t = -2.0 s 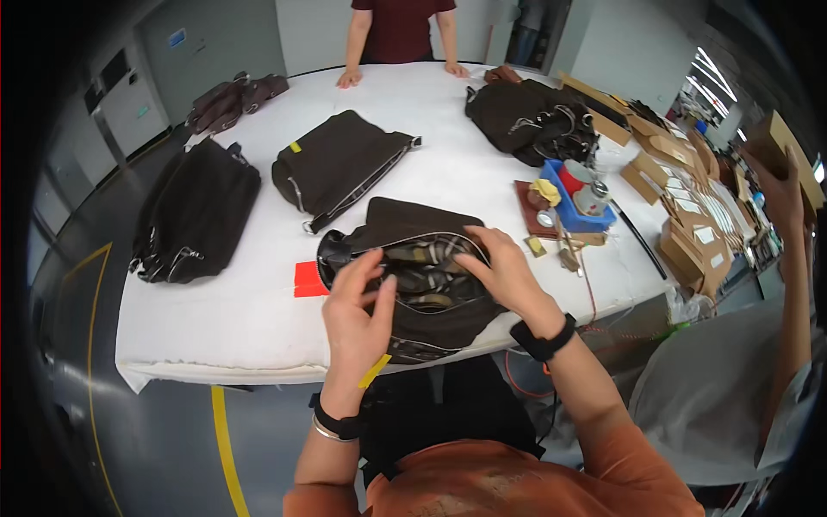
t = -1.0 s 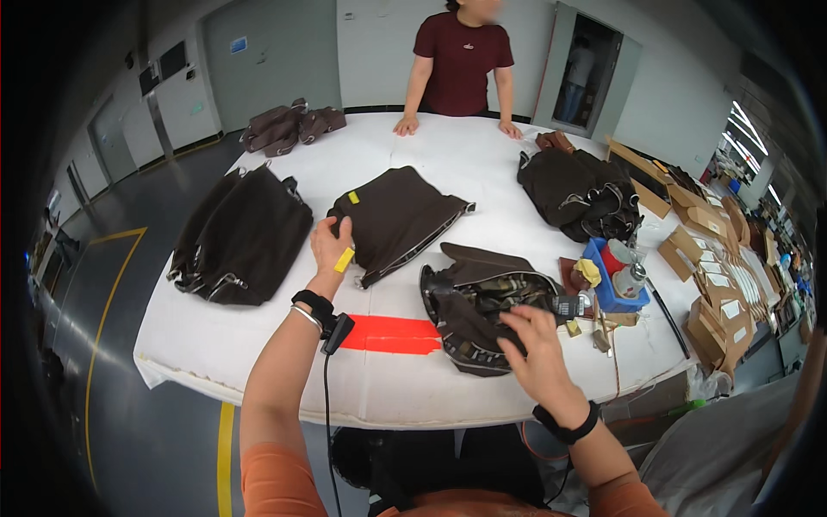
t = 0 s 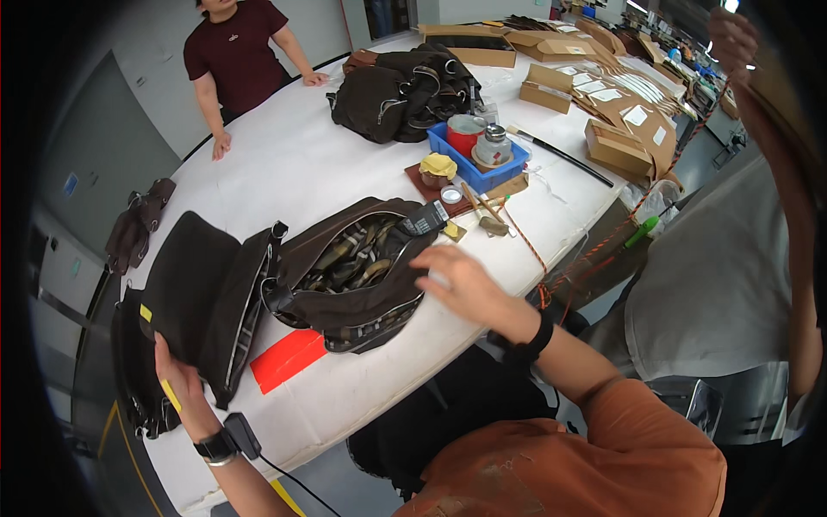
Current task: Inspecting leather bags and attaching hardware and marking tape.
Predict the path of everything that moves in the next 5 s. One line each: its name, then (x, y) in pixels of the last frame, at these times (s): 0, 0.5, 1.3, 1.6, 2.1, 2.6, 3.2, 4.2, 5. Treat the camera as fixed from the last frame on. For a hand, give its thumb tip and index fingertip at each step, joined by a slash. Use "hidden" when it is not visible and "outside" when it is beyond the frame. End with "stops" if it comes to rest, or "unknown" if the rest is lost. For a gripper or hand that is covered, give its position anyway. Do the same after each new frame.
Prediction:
dark brown bag with yellow stickers: (204, 300) (241, 360) (228, 380) (227, 382) (230, 372) (223, 385) (231, 373) stops
small olive-brown eraser block: (494, 226) (498, 211) (194, 412) (196, 409) (187, 410) (192, 399) (204, 411) (192, 409) (198, 423)
left hand: (155, 335)/(164, 319) (212, 401)/(215, 394) (221, 411)/(212, 393) (221, 410)/(214, 390) (225, 404)/(221, 386) (220, 403)/(199, 390) (232, 399)/(214, 385) (234, 402)/(213, 384) (239, 401)/(215, 383)
right hand: (424, 284)/(416, 263) (500, 219)/(504, 217) (214, 400)/(200, 389) (213, 395)/(200, 387) (198, 395)/(191, 388) (198, 382)/(188, 371) (218, 397)/(207, 395) (199, 395)/(191, 394) (204, 409)/(198, 406)

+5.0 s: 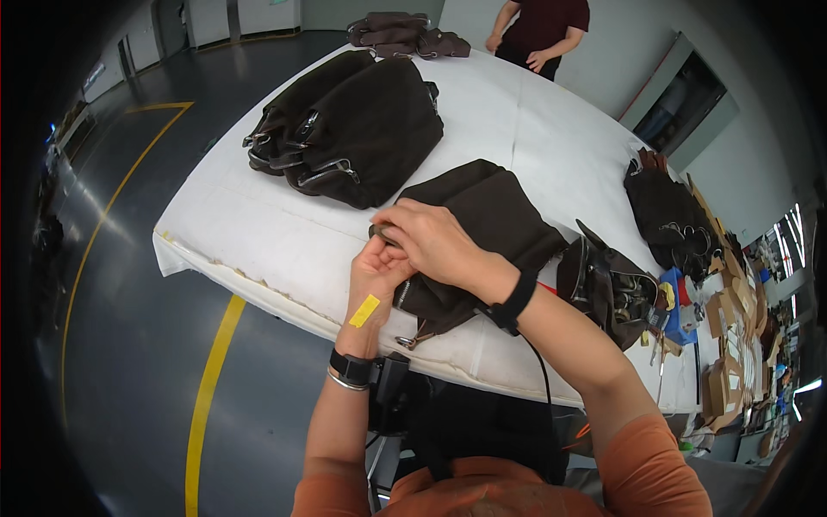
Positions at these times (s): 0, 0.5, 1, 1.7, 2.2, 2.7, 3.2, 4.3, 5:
small olive-brown eraser block: (385, 233) (419, 235) (418, 236) (409, 248) (484, 262) (434, 253) (430, 295) (498, 295) (512, 294)
left hand: (418, 262)/(399, 218) (417, 261)/(396, 215) (417, 262)/(394, 214) (416, 264)/(393, 212) (408, 262)/(386, 215) (399, 240)/(379, 207) (422, 243)/(390, 212) (382, 254)/(373, 236) (479, 304)/(485, 287)
right hand: (389, 228)/(381, 217) (421, 233)/(412, 221) (421, 229)/(411, 216) (414, 244)/(407, 235) (490, 250)/(474, 231) (436, 249)/(435, 229) (432, 289)/(431, 266) (503, 285)/(485, 271) (529, 287)/(510, 261)

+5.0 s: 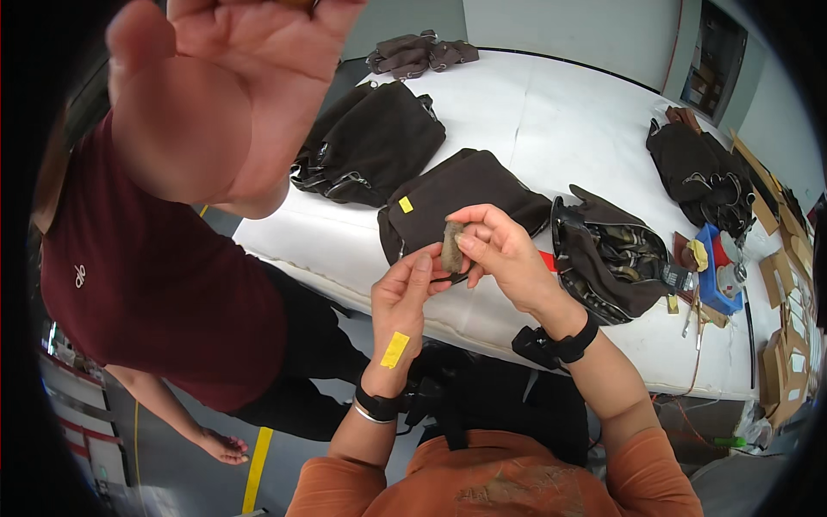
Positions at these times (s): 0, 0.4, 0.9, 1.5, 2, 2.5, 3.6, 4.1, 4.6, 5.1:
small olive-brown eraser block: (452, 246) (452, 268) (473, 280) (504, 278) (515, 273) (507, 283) (558, 299) (623, 385) (508, 387) (496, 394)
left hand: (424, 256)/(440, 245) (434, 256)/(447, 251) (458, 263)/(458, 268) (464, 265)/(475, 273) (479, 282)/(488, 280) (481, 289)/(486, 280) (482, 302)/(492, 320) (480, 372)/(476, 362) (463, 375)/(456, 376) (480, 379)/(479, 371)
right hand: (462, 237)/(452, 220) (461, 259)/(448, 244) (484, 277)/(472, 258) (520, 282)/(511, 261) (533, 286)/(524, 258) (522, 301)/(515, 281) (566, 295)/(554, 272) (609, 380)/(595, 378) (506, 384)/(492, 383) (491, 381)/(475, 383)

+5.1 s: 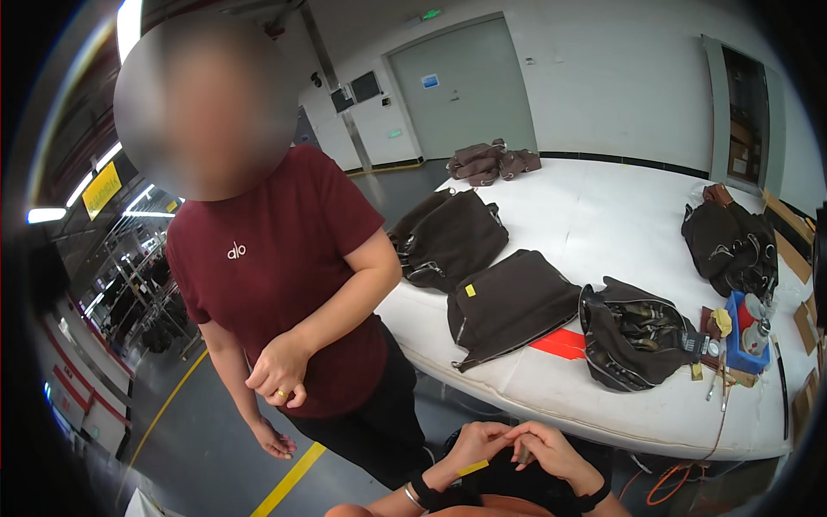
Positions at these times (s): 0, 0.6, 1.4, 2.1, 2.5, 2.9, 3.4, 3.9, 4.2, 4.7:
dark brown bag with yellow stickers: (510, 304) (510, 304) (510, 304) (510, 304) (510, 300) (510, 292) (494, 258) (469, 244) stops
small olive-brown eraser block: (523, 450) (534, 453) (537, 449) (573, 427) (558, 433) (552, 434) (563, 430) (565, 427) (556, 433) (557, 443)
left hand: (512, 439)/(513, 432) (525, 433)/(527, 431) (477, 450)/(477, 439) (479, 395)/(475, 391) (486, 364)/(471, 338) (489, 340)/(476, 330) (447, 251)/(447, 260) (423, 242)/(403, 242) (430, 253)/(421, 231) (449, 270)/(450, 261)
right hand: (520, 437)/(506, 439) (534, 440)/(520, 441) (531, 443)/(523, 436) (558, 422)/(545, 419) (539, 433)/(526, 439) (534, 436)/(522, 441) (544, 432)/(532, 438) (548, 429)/(535, 435) (538, 436)/(526, 441) (538, 446)/(528, 449)

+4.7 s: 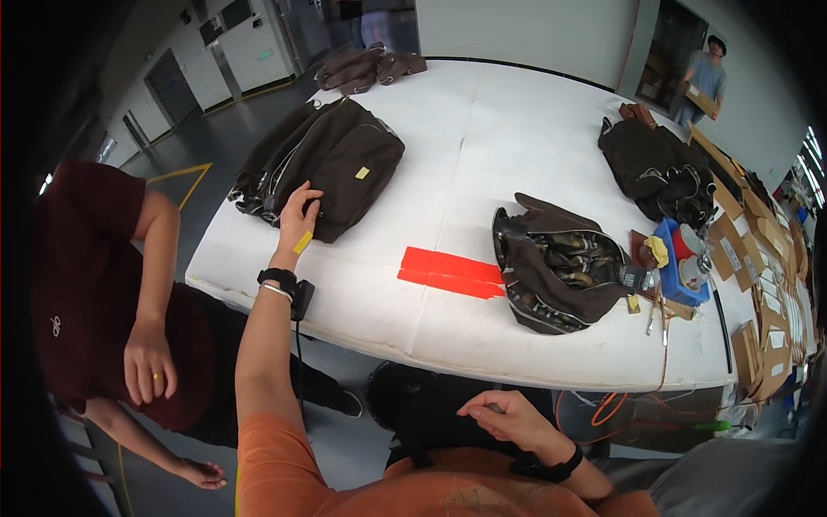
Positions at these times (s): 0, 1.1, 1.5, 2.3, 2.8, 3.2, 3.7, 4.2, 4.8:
dark brown bag with yellow stickers: (340, 168) (335, 168) (337, 170) (375, 245) (364, 286) stops
small olive-brown eraser block: (492, 408) (520, 381) (569, 347) (557, 347) (549, 348) stops
left hand: (317, 203)/(317, 191) (369, 240)/(367, 205) (352, 227)/(341, 181) (321, 282)/(333, 248) (372, 331)/(380, 297) (435, 306)/(421, 283) (436, 309)/(432, 291) (430, 307)/(422, 312) (431, 295)/(432, 281)
right hand: (470, 411)/(459, 414) (502, 382)/(492, 376) (552, 353)/(554, 340) (530, 354)/(535, 335) (464, 292)/(465, 291) (455, 282)/(457, 284) (457, 296)/(457, 293) (456, 296)/(463, 294) (468, 293)/(467, 292)

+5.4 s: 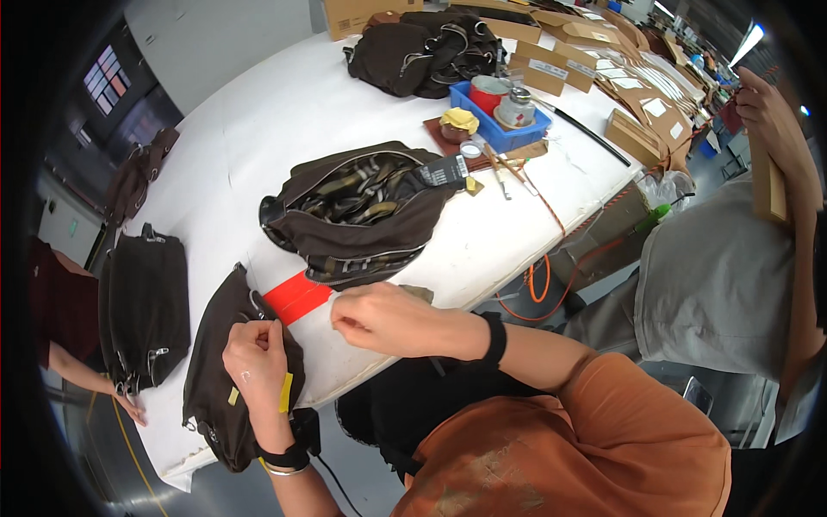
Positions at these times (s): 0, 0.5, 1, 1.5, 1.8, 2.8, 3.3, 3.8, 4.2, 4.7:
dark brown bag with yellow stickers: (236, 368) (236, 368) (236, 368) (236, 361) (233, 367) (262, 362) (255, 359) (260, 348) stops
small wooden-handled brush: (508, 165) (508, 165) (519, 172) (495, 166) (492, 183) stops
left hand: (271, 324)/(267, 328) (267, 326)/(263, 329) (249, 327)/(261, 337) (288, 331)/(260, 322) (282, 334)/(258, 326) (326, 340)/(289, 321) (317, 344)/(289, 328) (328, 344)/(304, 323) (328, 335)/(304, 312) (317, 335)/(309, 325)
right hand: (345, 323)/(351, 323) (493, 202)/(492, 197) (527, 191)/(526, 175) (507, 193)/(511, 174) (443, 235)/(455, 209) (338, 325)/(322, 306) (316, 336)/(315, 331) (324, 329)/(330, 323) (325, 318)/(329, 322) (314, 320)/(322, 322)

